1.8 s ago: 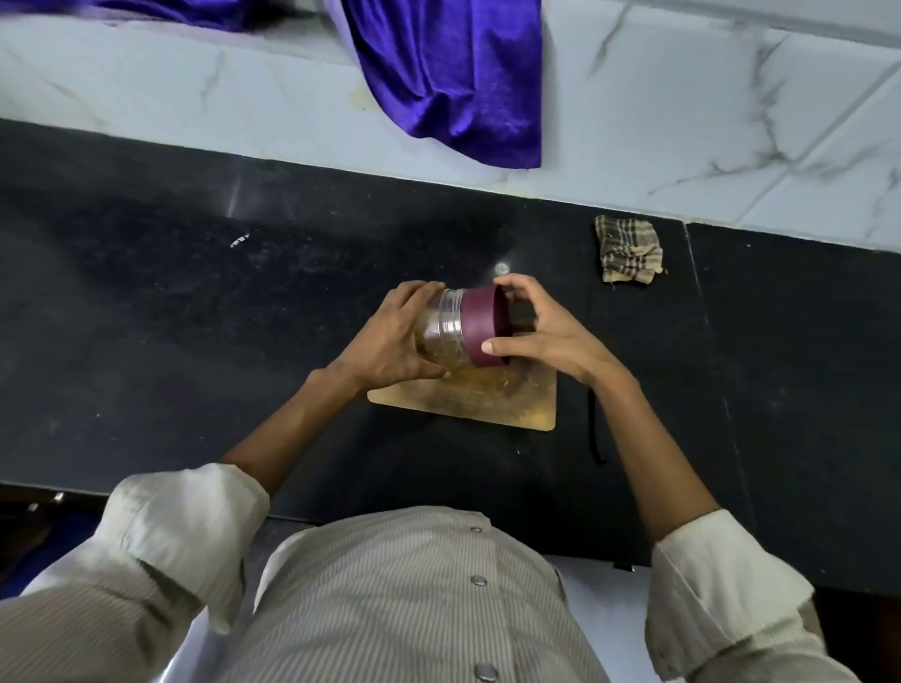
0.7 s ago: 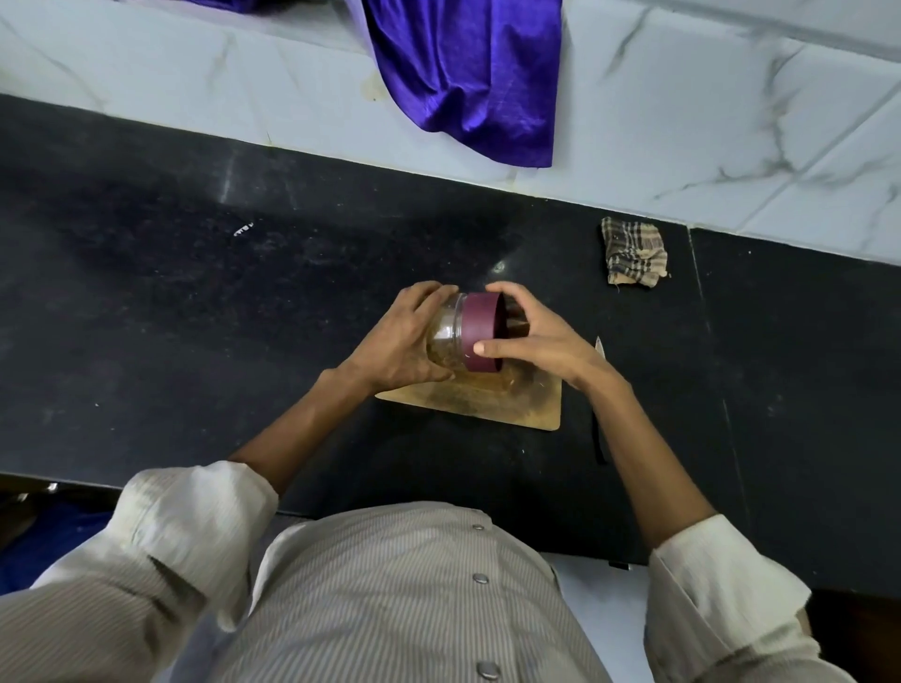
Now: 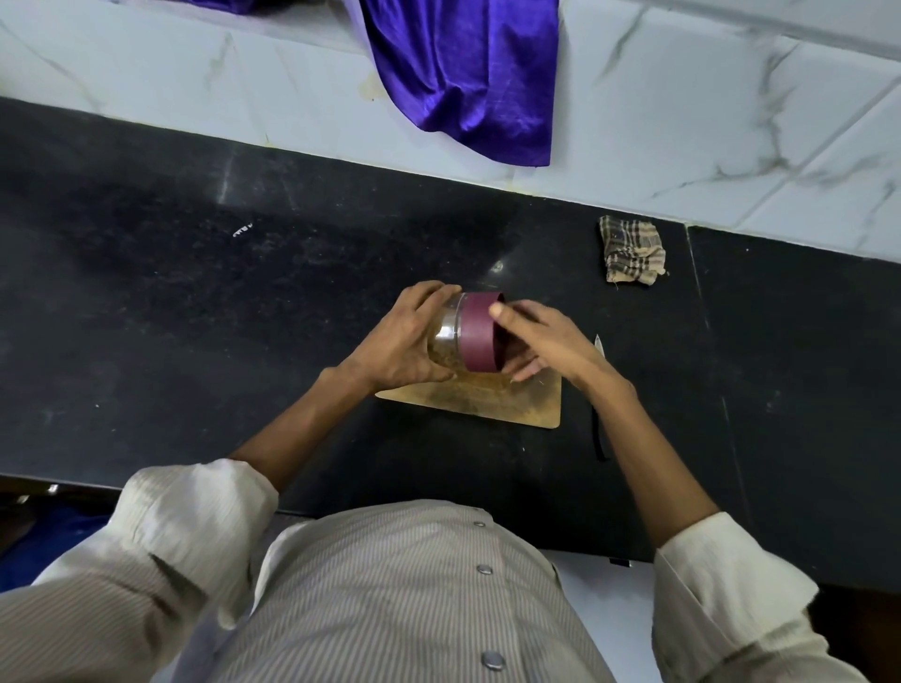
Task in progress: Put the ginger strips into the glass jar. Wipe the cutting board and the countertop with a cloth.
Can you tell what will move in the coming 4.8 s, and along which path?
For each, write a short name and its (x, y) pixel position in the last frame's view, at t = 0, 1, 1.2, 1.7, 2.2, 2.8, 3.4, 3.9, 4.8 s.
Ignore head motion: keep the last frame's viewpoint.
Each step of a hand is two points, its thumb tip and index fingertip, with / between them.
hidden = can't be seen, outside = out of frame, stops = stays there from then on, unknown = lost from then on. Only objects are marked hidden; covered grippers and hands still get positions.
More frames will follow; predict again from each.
glass jar with maroon lid: (460, 331) (460, 328) (460, 332) (464, 332) (461, 327) (488, 233) (493, 218) (500, 220) (500, 220)
left hand: (454, 375)/(456, 285) (456, 372)/(455, 282) (457, 377)/(458, 287) (465, 379)/(455, 290) (464, 372)/(452, 287) (485, 274)/(458, 206) (476, 255)/(457, 203) (475, 293)/(466, 247) (628, 260)/(629, 231)
right hand: (488, 312)/(494, 302) (484, 326)/(495, 287) (489, 312)/(498, 293) (470, 348)/(480, 287) (467, 337)/(483, 279) (480, 241)/(519, 189) (478, 228)/(512, 174) (519, 267)/(551, 229) (665, 245)/(670, 252)

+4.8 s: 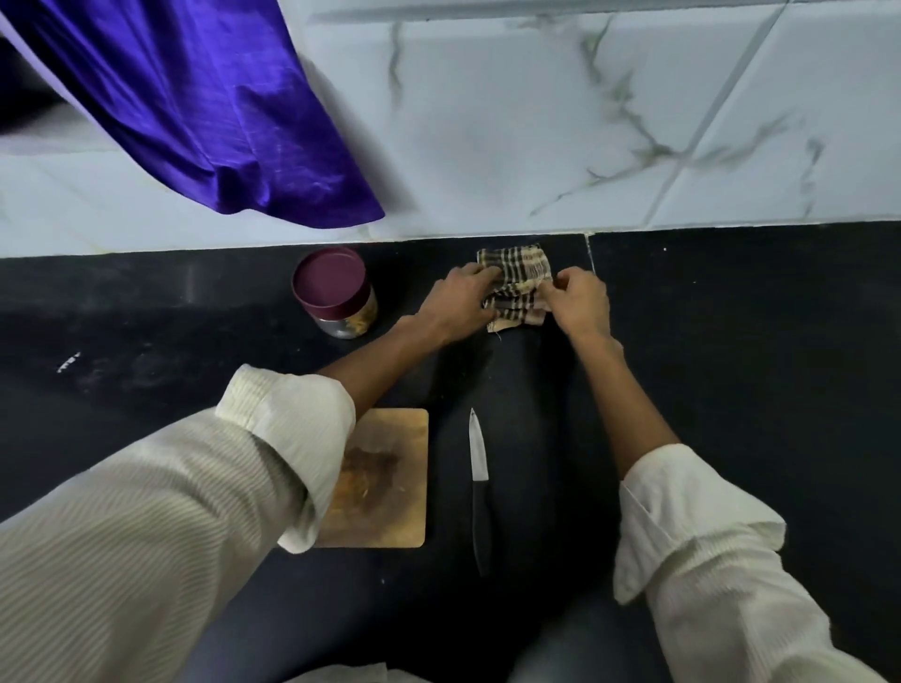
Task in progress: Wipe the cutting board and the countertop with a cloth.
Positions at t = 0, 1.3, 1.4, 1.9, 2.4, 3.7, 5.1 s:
wooden cutting board: (360, 477) (360, 477) (350, 455) (351, 455) (313, 450) (220, 415) (191, 411)
checkered cloth: (515, 286) (362, 407) (350, 406) (328, 416) (248, 378) (227, 470) (271, 484)
left hand: (494, 311)/(494, 273) (240, 447)/(231, 448) (223, 454)/(212, 450) (223, 453)/(208, 447) (171, 434)/(194, 433) (71, 419)/(97, 413) (54, 422)/(79, 413)
right hand: (542, 279)/(557, 282) (342, 427)/(340, 408) (335, 423)/(329, 408) (320, 425)/(302, 413) (257, 397)/(236, 375) (232, 455)/(193, 470) (294, 475)/(250, 480)

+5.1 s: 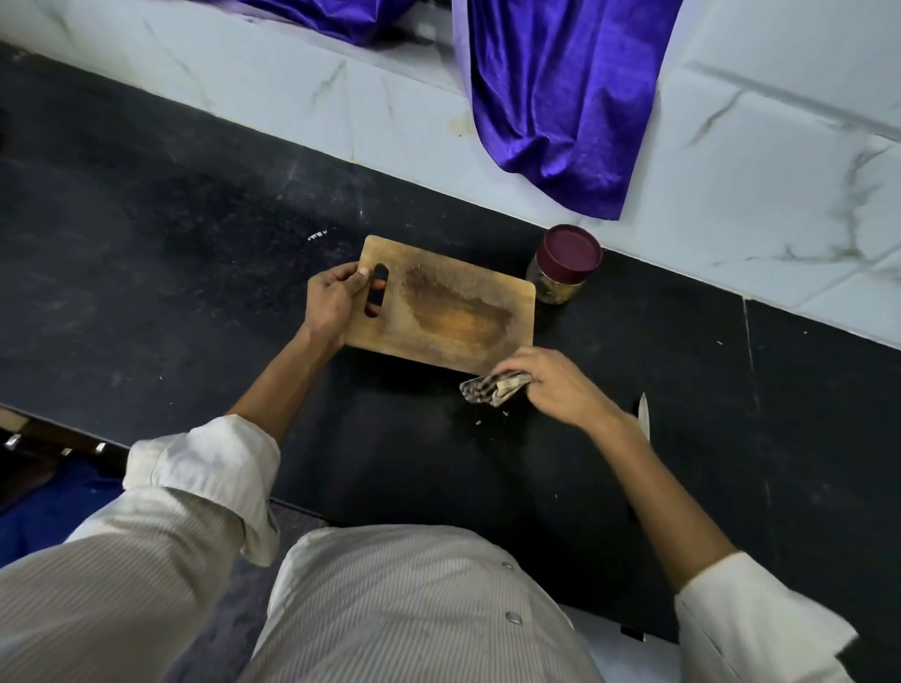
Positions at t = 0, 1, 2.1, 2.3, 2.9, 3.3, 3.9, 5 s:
wooden cutting board: (439, 307) (431, 296) (401, 294) stops
checkered cloth: (494, 386) (466, 375) (449, 378) (493, 412) (495, 318) (491, 368) (530, 470) (481, 332)
left hand: (365, 272)/(380, 273) (349, 277)/(364, 277) (323, 287)/(320, 301) (321, 293)/(306, 293) (435, 329)/(424, 305) (428, 321)/(420, 307) (450, 386)/(453, 375) (423, 380)/(426, 377)
right hand: (537, 382)/(491, 374) (509, 364)/(458, 360) (482, 368)/(448, 367) (528, 397)/(492, 399) (521, 332)/(500, 308) (520, 361)/(491, 350) (565, 454)/(532, 457) (513, 326)/(486, 323)

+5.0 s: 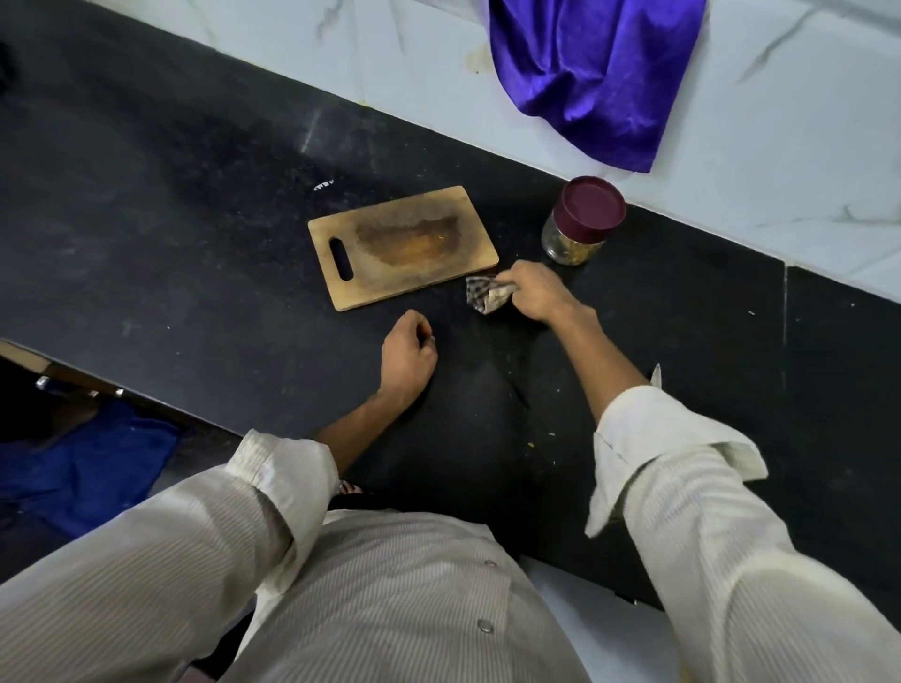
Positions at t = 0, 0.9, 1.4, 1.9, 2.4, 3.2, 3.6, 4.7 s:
checkered cloth: (489, 293) (514, 438) (581, 509) (622, 608) (571, 449) (737, 304) (707, 284) (712, 293)
left hand: (425, 340)/(427, 337) (481, 379)/(488, 374) (507, 405)/(516, 400) (543, 426)/(554, 423) (523, 382)/(518, 382) (657, 315)/(656, 265) (668, 294)/(664, 247) (467, 300)/(456, 318)
right hand: (522, 287)/(495, 283) (553, 443)/(522, 432) (622, 485)/(580, 475) (634, 586)/(616, 585) (619, 432)/(577, 440) (745, 297)/(748, 283) (723, 279)/(715, 272) (537, 288)/(544, 265)

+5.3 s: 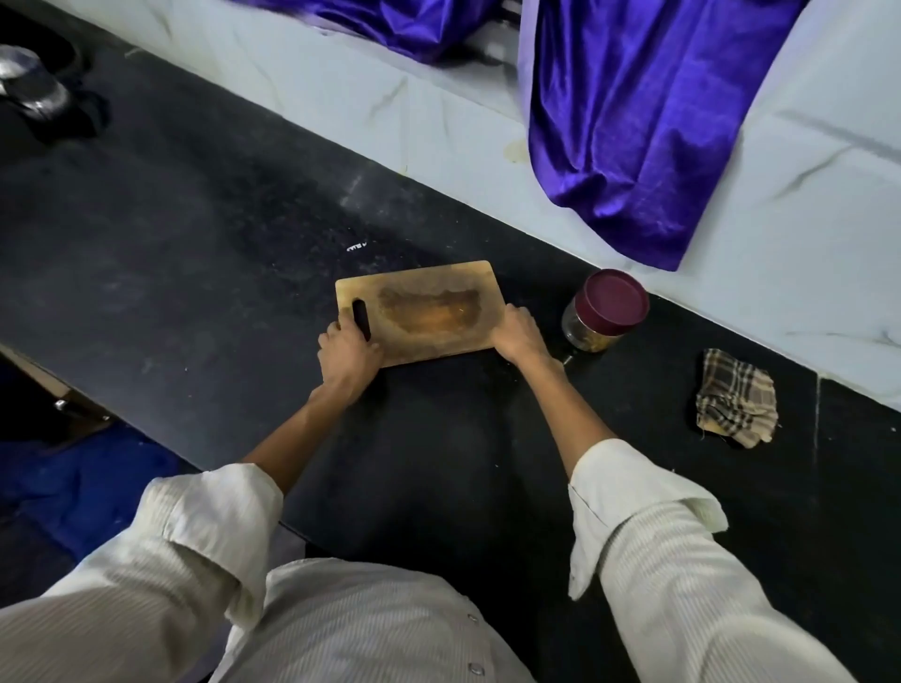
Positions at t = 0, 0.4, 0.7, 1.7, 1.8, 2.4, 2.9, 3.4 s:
wooden cutting board: (422, 313) (421, 314) (433, 340) (531, 429) stops
black-handled knife: (663, 531) (663, 531) (663, 531) (663, 531) (663, 531) (662, 535) (651, 501) (658, 487)
left hand: (371, 345)/(345, 315) (354, 324)/(340, 329) (352, 347)/(347, 331) (454, 406)/(455, 375) (453, 405)/(454, 376) (502, 411)/(509, 378) (537, 436)/(553, 401) (537, 430)/(552, 396)
right hand: (501, 327)/(504, 321) (497, 318)/(503, 312) (516, 373)/(521, 362) (604, 506)/(603, 489) (602, 506)/(600, 490) (637, 535)/(673, 540) (630, 504)/(659, 506) (640, 493)/(669, 491)

